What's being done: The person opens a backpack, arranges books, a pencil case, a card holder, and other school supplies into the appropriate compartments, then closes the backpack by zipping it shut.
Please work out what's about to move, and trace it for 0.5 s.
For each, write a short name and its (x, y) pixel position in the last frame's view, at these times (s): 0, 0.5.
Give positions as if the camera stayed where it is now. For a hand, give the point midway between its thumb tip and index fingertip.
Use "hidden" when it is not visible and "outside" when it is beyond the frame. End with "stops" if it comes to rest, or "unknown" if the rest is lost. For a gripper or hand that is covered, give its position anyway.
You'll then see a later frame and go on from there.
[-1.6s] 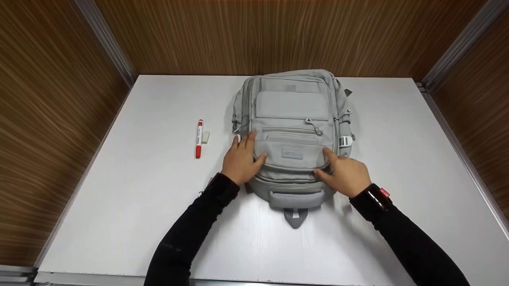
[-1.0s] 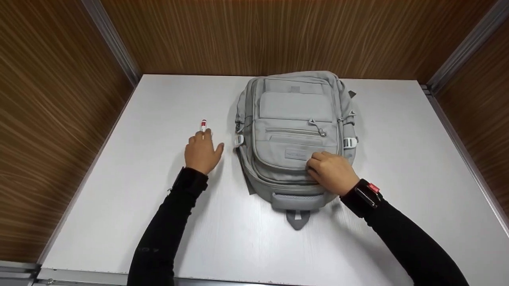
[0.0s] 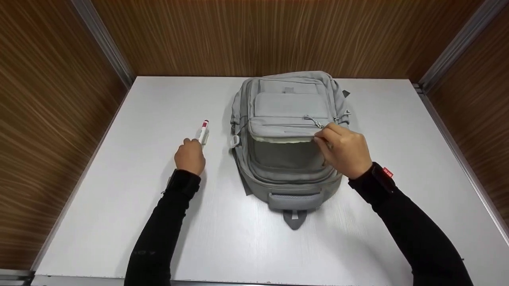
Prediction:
red and white marker: (202, 136) (236, 156)
left hand: (202, 148) (230, 164)

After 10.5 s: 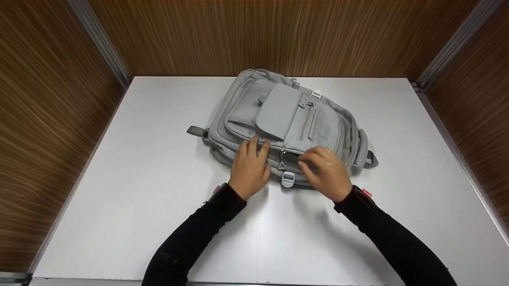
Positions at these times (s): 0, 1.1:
right hand: (304, 160) (292, 168)

